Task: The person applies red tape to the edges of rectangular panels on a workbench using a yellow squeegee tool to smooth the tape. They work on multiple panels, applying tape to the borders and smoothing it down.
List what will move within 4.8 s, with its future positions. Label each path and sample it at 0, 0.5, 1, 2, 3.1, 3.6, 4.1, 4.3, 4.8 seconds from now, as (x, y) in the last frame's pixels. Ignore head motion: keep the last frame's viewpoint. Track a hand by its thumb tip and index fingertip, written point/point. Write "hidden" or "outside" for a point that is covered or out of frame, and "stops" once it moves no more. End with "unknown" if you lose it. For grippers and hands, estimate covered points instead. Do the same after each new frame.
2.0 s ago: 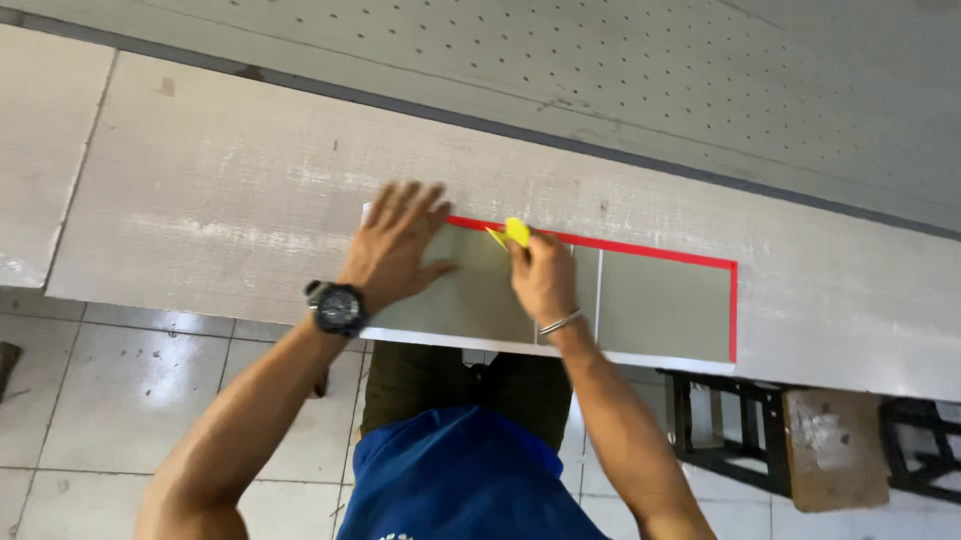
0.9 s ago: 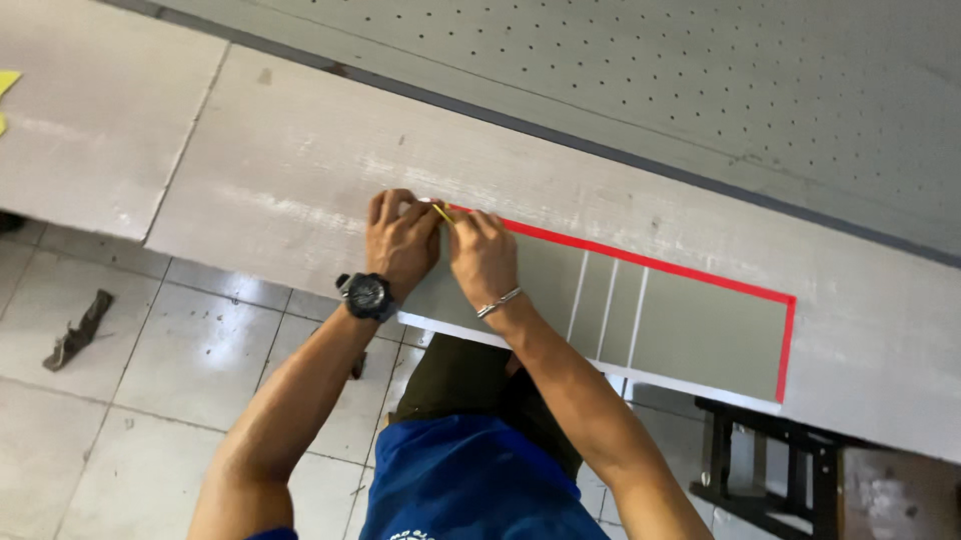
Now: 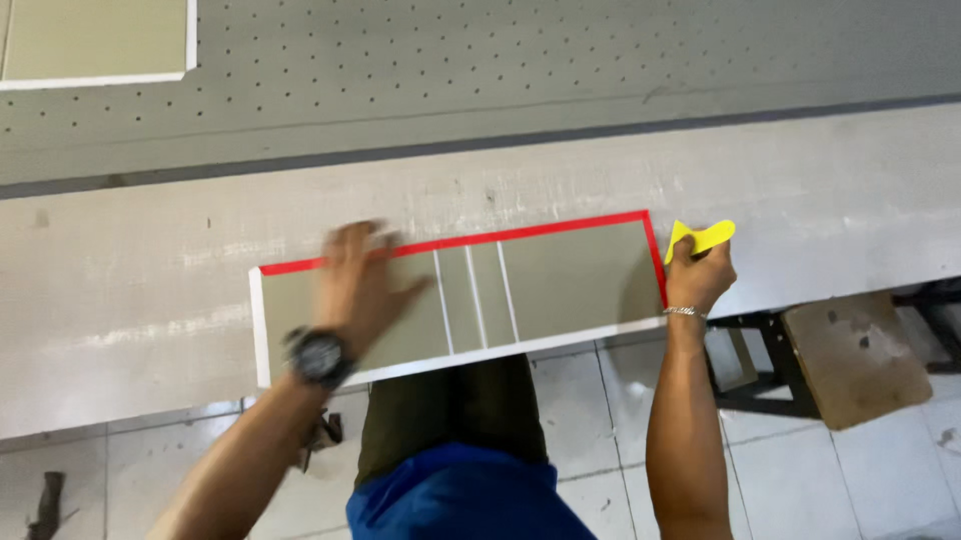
yellow squeegee: (697, 239) (705, 251) (711, 256) (638, 302) (566, 275) (579, 198) (631, 329) (660, 285) (575, 211)
grey panel with red cover: (466, 297) (443, 296) (371, 289) (379, 322) (381, 334) (382, 329) (375, 324) (367, 303) (365, 296)
left hand: (424, 281)/(393, 242) (471, 243)/(467, 226) (382, 402)/(385, 407) (493, 264)/(505, 251) (557, 239)/(564, 244) (532, 194)/(553, 185) (548, 219)/(557, 224) (557, 229)/(567, 232) (502, 281)/(476, 232)
right hand: (689, 238)/(702, 235) (693, 249)/(699, 244) (704, 251)/(709, 246) (627, 307)/(642, 301) (569, 283)/(570, 280) (561, 204)/(572, 200) (618, 337)/(620, 333) (653, 290)/(653, 283) (568, 223)/(572, 216)

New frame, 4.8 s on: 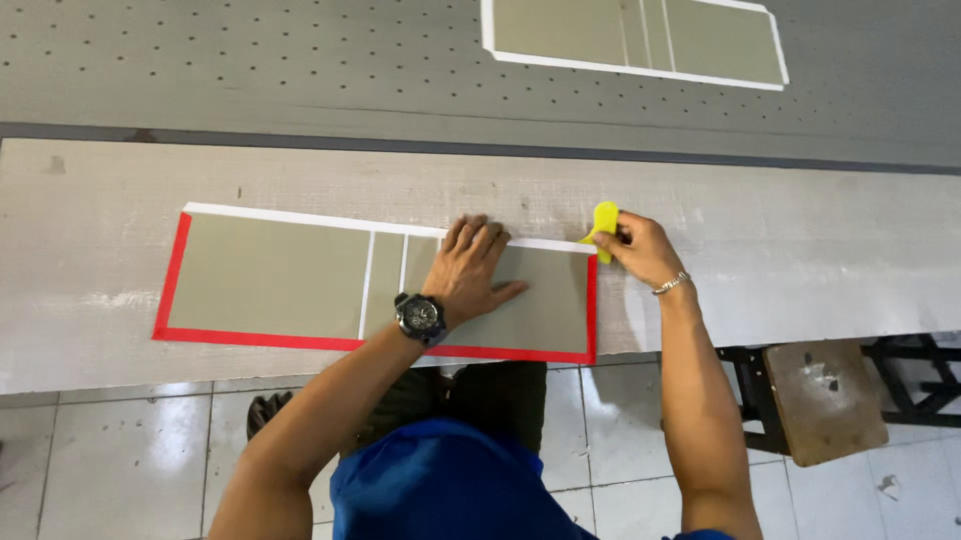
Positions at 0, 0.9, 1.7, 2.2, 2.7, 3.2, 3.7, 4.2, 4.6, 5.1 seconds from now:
yellow squeegee: (602, 228) (614, 227) (541, 265) (662, 202) (821, 33) (854, 106) (767, 277) (743, 255) (620, 227) (558, 282)
grey panel with red cover: (638, 33) (638, 33) (638, 33) (638, 33) outside (877, 51) (860, 193) (838, 254) (828, 261) (828, 261)
left hand: (528, 287)/(508, 235) (523, 288)/(509, 251) (499, 299)/(501, 255) (496, 295)/(500, 253) (502, 276)/(503, 240) (505, 281)/(505, 243) (501, 289)/(507, 253) (504, 286)/(507, 252) (509, 272)/(513, 248) (436, 266)/(425, 215)
right hand: (594, 239)/(598, 232) (607, 231)/(613, 230) (556, 279)/(534, 265) (655, 206)/(652, 200) (806, 67)/(837, 42) (852, 126)/(850, 119) (767, 294)/(763, 299) (737, 262)/(741, 239) (612, 233)/(623, 243) (561, 286)/(558, 282)

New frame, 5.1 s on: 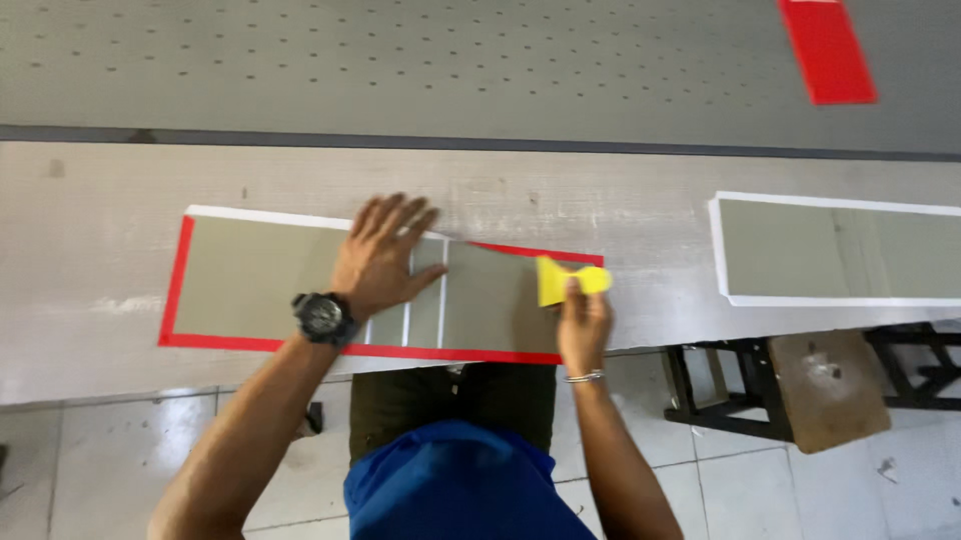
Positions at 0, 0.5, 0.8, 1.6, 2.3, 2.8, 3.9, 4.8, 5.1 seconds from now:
yellow squeegee: (569, 280) (588, 205) (554, 262) (581, 237) (477, 238) (444, 245) (410, 208) (385, 277) (326, 216)
grey panel with red cover: (390, 293) (465, 282) (466, 282) (468, 281) (457, 286) (455, 287) (444, 291) (455, 289) (434, 299)
left hand: (446, 266)/(435, 214) (507, 259)/(496, 221) (510, 258)/(496, 231) (485, 271)/(482, 242) (462, 257)/(467, 247) (424, 264)/(408, 229) (337, 268)/(319, 225) (295, 264)/(303, 254) (303, 350)/(282, 315)
right hand: (573, 286)/(569, 281) (573, 210)/(571, 204) (567, 272)/(547, 256) (590, 248)/(574, 233) (486, 246)/(476, 233) (459, 250)/(436, 241) (410, 216)/(408, 207) (402, 282)/(378, 272) (341, 224)/(331, 218)

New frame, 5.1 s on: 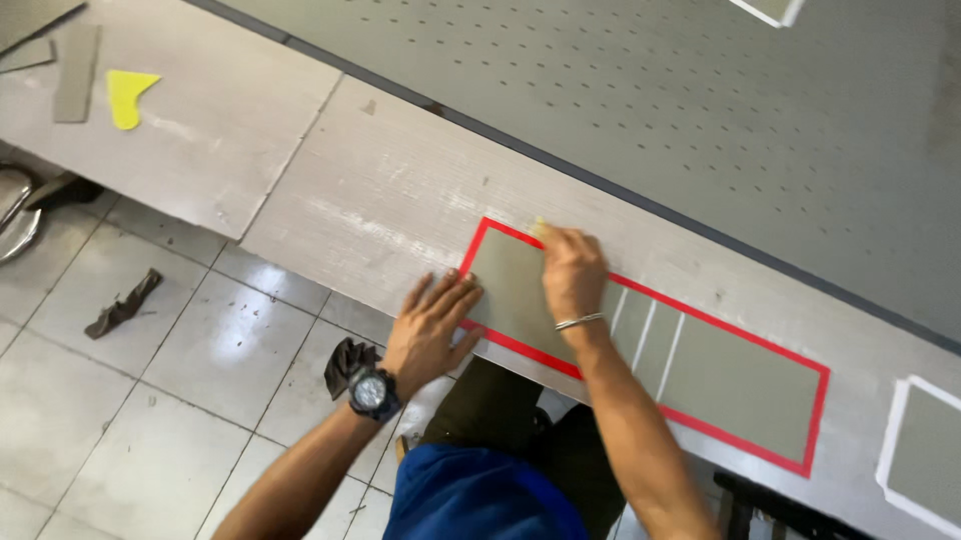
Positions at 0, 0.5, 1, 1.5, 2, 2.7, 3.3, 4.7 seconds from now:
yellow squeegee: (541, 228) (503, 215) (847, 402) (784, 397) (932, 113) (571, 107) outside (765, 384)
grey panel with red cover: (637, 342) (638, 353) (672, 344) (670, 331) outside outside outside outside
grey panel with red cover: (928, 457) (928, 457) (928, 457) (928, 457) (928, 457) (928, 457) outside (604, 343)
left hand: (483, 328)/(481, 292) (492, 342)/(480, 295) (486, 317)/(482, 293) (477, 272)/(478, 234) (467, 261)/(441, 222) (469, 266)/(446, 232) (480, 267)/(463, 233) (576, 370)/(591, 302)
right hand: (550, 240)/(544, 232) (496, 222)/(505, 223) (841, 402)/(861, 414) (778, 392)/(790, 384) (914, 110)/(927, 95) (565, 116)/(567, 105) outside (762, 386)/(758, 384)

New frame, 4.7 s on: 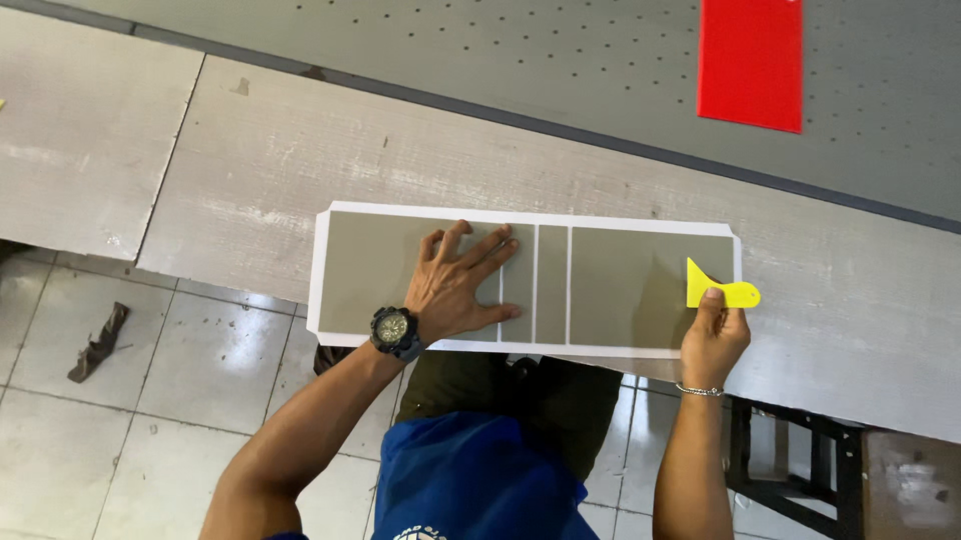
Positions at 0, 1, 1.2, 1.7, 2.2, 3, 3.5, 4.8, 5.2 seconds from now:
yellow squeegee: (718, 289) (724, 294) (723, 295) (719, 294) (716, 279) (530, 275) stops
grey panel with red cover: (529, 282) (526, 276) (526, 278) (525, 280) (512, 284) (498, 277) (508, 273) (513, 265) (512, 261)
left hand: (513, 315)/(516, 242) (515, 314)/(519, 241) (515, 314)/(518, 242) (515, 317)/(517, 251) (479, 345)/(492, 269) (480, 339)/(496, 261) stops
right hand: (714, 292)/(712, 291) (724, 297)/(720, 296) (721, 296)/(717, 298) (718, 296)/(716, 297) (703, 275)/(704, 270) (508, 283)/(515, 239) stops

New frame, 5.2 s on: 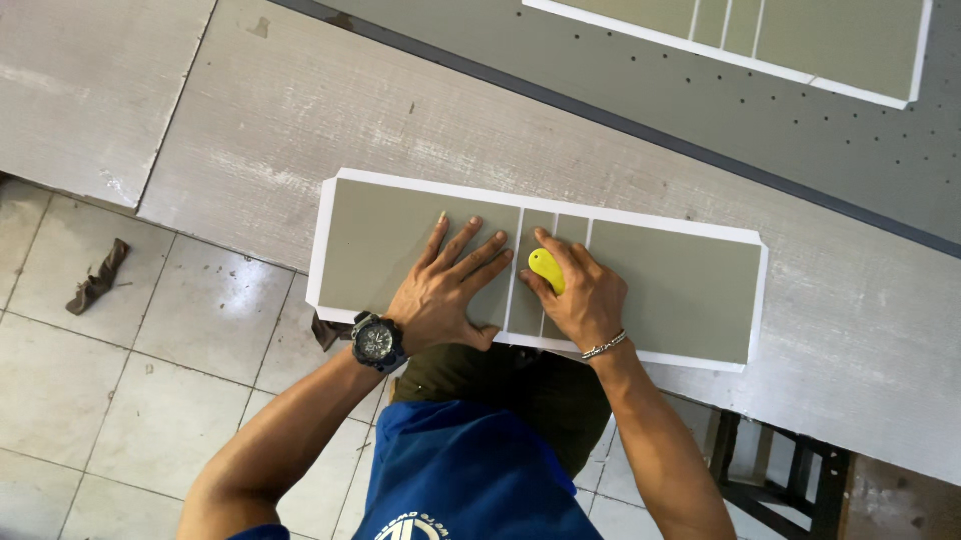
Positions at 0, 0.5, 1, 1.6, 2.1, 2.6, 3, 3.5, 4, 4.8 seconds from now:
yellow squeegee: (547, 270) (546, 269) (732, 249) (882, 91) outside outside (825, 432) (796, 324) (763, 335) (816, 426)
grey panel with red cover: (539, 270) (540, 271) (541, 273) (540, 273) (552, 270) (546, 275) (528, 273) (520, 272) (513, 275) (507, 263)
grey panel with white border: (736, 33) (736, 33) (736, 33) (868, 41) (939, 231) outside outside stops
left hand: (490, 331)/(515, 253) (491, 328)/(514, 251) (498, 305)/(509, 236) (543, 280)/(538, 235) (535, 257)/(534, 236) (546, 258)/(537, 244) (718, 285)/(737, 279) (734, 304)/(802, 302) (742, 260)/(737, 270) (738, 305)/(738, 313)
right hand: (522, 273)/(535, 229) (523, 272)/(537, 229) (708, 247)/(705, 221) (879, 106)/(896, 66) unknown

